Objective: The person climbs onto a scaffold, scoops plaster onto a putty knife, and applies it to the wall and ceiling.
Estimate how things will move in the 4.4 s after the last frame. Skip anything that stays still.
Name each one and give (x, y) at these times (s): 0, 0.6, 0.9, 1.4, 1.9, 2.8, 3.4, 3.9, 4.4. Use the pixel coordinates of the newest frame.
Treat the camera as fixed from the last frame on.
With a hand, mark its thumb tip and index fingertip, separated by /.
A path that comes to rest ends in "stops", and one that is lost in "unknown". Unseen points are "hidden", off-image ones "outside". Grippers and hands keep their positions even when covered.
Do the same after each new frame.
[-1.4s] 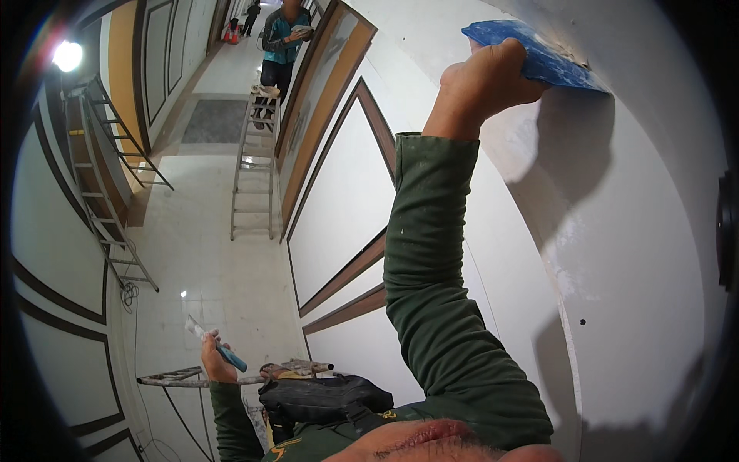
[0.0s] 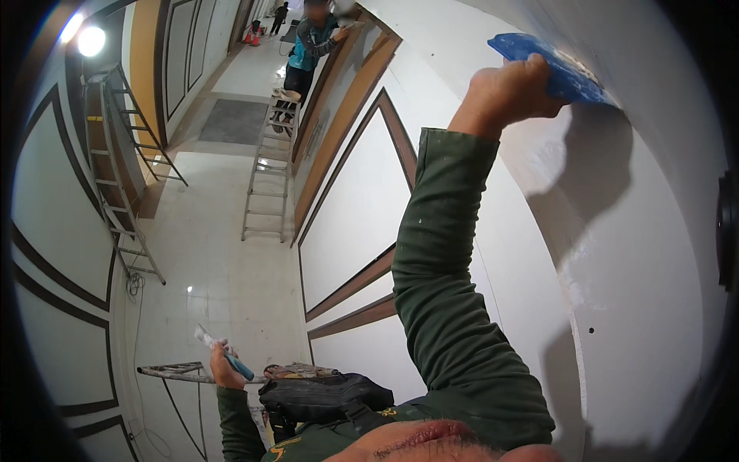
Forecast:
wide blue plastic plaster scraper: (557, 72) (555, 79) (554, 82) (570, 94) outside (564, 83) outside hidden outside
putty knife with teal handle: (224, 352) (225, 383) (227, 374) (226, 366) (224, 377) (223, 383) (237, 395) (239, 409) (238, 411)
left hand: (212, 344)/(222, 341) (210, 375)/(219, 370) (214, 365)/(223, 361) (212, 356)/(221, 353) (211, 367)/(218, 363) (209, 373)/(218, 368) (225, 389)/(231, 382) (225, 405)/(231, 398) (222, 409)/(228, 402)
right hand: (533, 63)/(559, 80) outside (524, 76)/(558, 89) (546, 84)/(580, 101) outside (537, 75)/(571, 84) outside unknown

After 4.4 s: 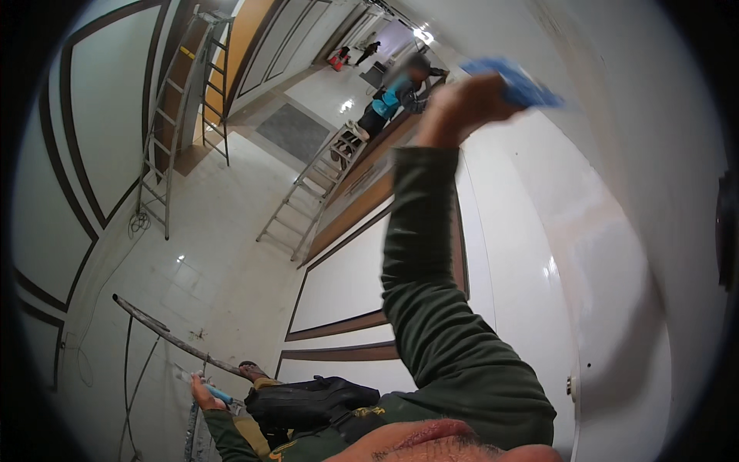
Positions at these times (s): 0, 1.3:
putty knife with teal handle: (203, 385) (204, 401)
left hand: (188, 375)/(197, 372) (187, 391)/(194, 389)
right hand: (496, 73)/(521, 85) outside

